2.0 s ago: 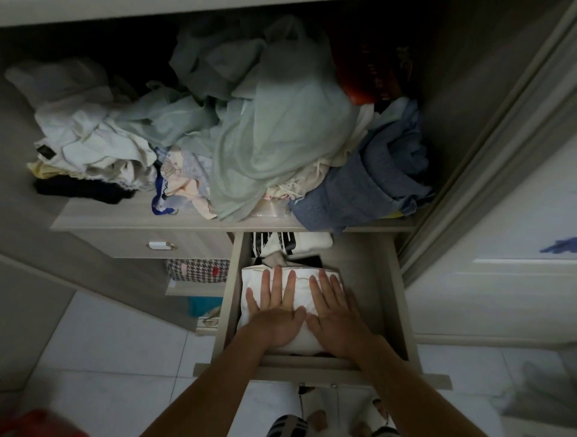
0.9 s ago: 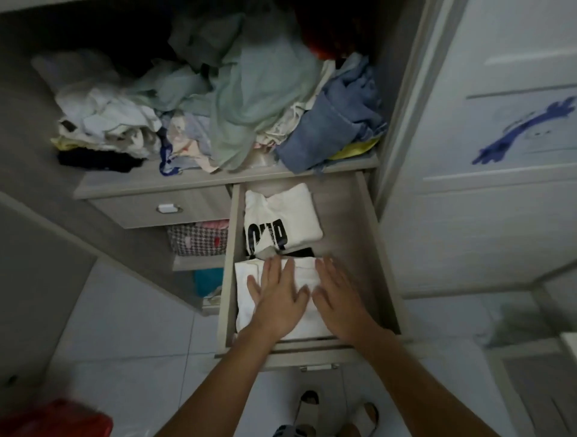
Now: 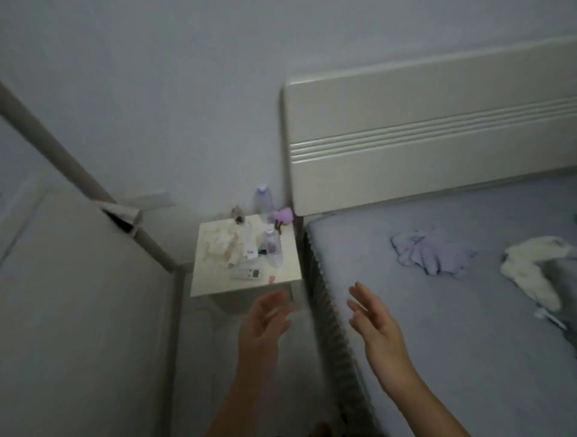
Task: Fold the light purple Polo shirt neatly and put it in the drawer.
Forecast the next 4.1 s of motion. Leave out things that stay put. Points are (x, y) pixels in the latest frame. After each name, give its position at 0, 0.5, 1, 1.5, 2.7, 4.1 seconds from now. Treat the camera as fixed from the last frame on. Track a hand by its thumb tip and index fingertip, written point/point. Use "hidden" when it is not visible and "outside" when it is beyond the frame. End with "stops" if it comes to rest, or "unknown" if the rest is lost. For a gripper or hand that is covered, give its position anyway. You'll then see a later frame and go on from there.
light purple polo shirt: (430, 253) (430, 253) (441, 254) (426, 270) outside outside
left hand: (286, 311)/(286, 296) (420, 244)/(423, 234) (433, 239)/(440, 233) (439, 268)/(439, 268) outside outside
right hand: (354, 315)/(353, 285) (458, 272)/(469, 255) (450, 256)/(461, 258) (443, 269)/(450, 268) unknown

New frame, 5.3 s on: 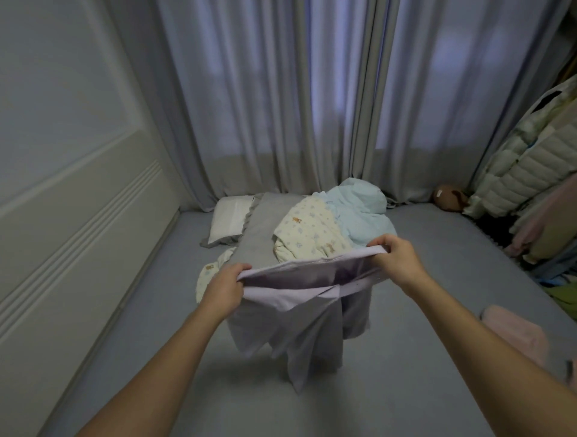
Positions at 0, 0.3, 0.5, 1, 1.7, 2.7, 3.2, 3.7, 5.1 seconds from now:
light purple polo shirt: (307, 311) (302, 309) (296, 322) (319, 316) (293, 315) (284, 321) (287, 324) (316, 350) (313, 407)
left hand: (235, 281)/(249, 267) (231, 254)/(240, 244) (233, 238)/(233, 247) (340, 333)/(324, 313) (230, 265)/(234, 261) (238, 258)/(237, 253) (221, 268)/(225, 257) (268, 271)/(270, 263) outside
right hand: (375, 258)/(368, 249) (371, 261)/(359, 246) (373, 271)/(361, 259) (313, 247)/(314, 247) (363, 246)/(369, 247) (359, 284)/(363, 282) (376, 271)/(373, 276) (354, 276)/(351, 275) outside

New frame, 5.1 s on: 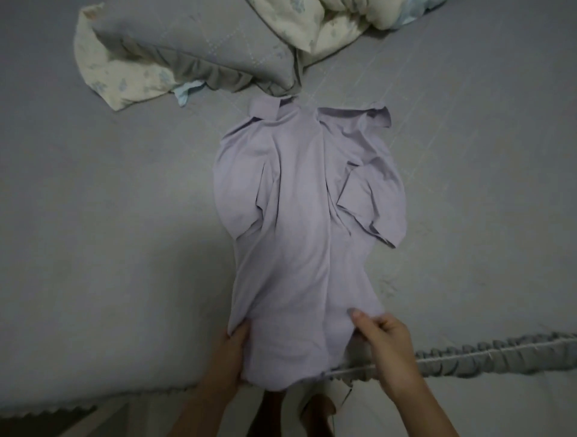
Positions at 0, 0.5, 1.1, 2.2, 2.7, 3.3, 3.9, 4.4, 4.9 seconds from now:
light purple polo shirt: (302, 234) (295, 242) (296, 238) (298, 230) (303, 197) (301, 191) (299, 193) (298, 198) (298, 209)
left hand: (252, 318)/(255, 318) (268, 342)/(245, 326) (241, 328)/(249, 326) (230, 171)/(225, 159) (227, 92)/(227, 103) (248, 79)/(243, 98) (227, 105)/(225, 95) (232, 124)/(205, 126) (150, 170)/(151, 178)
right hand: (351, 313)/(361, 331) (334, 348)/(348, 365) (320, 340)/(326, 339) (385, 165)/(381, 160) (370, 100)/(368, 109) (341, 85)/(339, 101) (351, 93)/(352, 94) (364, 148)/(380, 146) (440, 148)/(440, 148)

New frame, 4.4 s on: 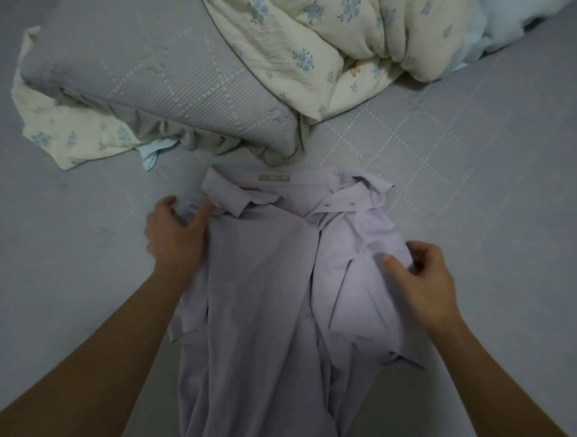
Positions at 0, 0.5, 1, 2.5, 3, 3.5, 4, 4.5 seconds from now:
light purple polo shirt: (288, 315) (285, 343) (289, 338) (288, 385) (294, 389) (293, 392) (295, 393) (296, 398)
left hand: (208, 204)/(176, 201) (91, 271)/(95, 275) (254, 398)/(214, 392) outside outside outside outside (222, 406)/(224, 380)
right hand: (384, 255)/(405, 247) (494, 276)/(494, 274) (397, 315)/(426, 288) outside outside outside outside (430, 343)/(443, 322)

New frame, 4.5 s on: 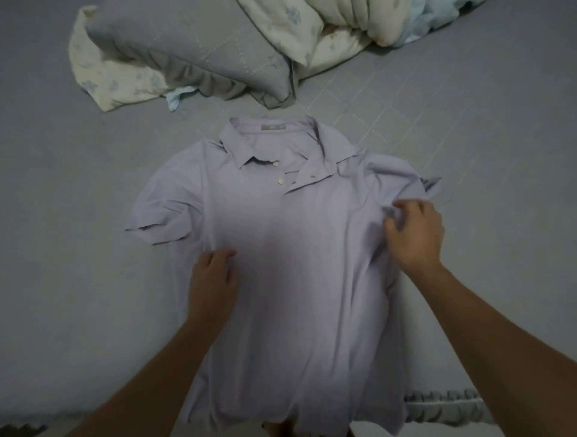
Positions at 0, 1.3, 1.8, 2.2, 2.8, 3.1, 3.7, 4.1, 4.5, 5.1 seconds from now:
light purple polo shirt: (288, 270) (328, 236) (295, 252) (293, 264) (300, 264) (298, 266) (303, 267) (312, 271) (314, 270) (295, 255)
left hand: (231, 272)/(233, 255) (330, 139)/(320, 130) (323, 268)/(303, 245) (295, 273)/(280, 247) (195, 385)/(193, 397) (188, 386)/(182, 395) (213, 414)/(206, 416) (191, 409)/(189, 408) (169, 244)/(149, 230) (122, 204)/(126, 218)
right hand: (389, 219)/(399, 206) (472, 187)/(478, 178) (403, 276)/(410, 289) (428, 307)/(415, 314) (418, 392)/(419, 413) (396, 379)/(411, 379) (396, 389)/(400, 392) (437, 397)/(443, 413) (312, 303)/(312, 285) (193, 248)/(203, 217)

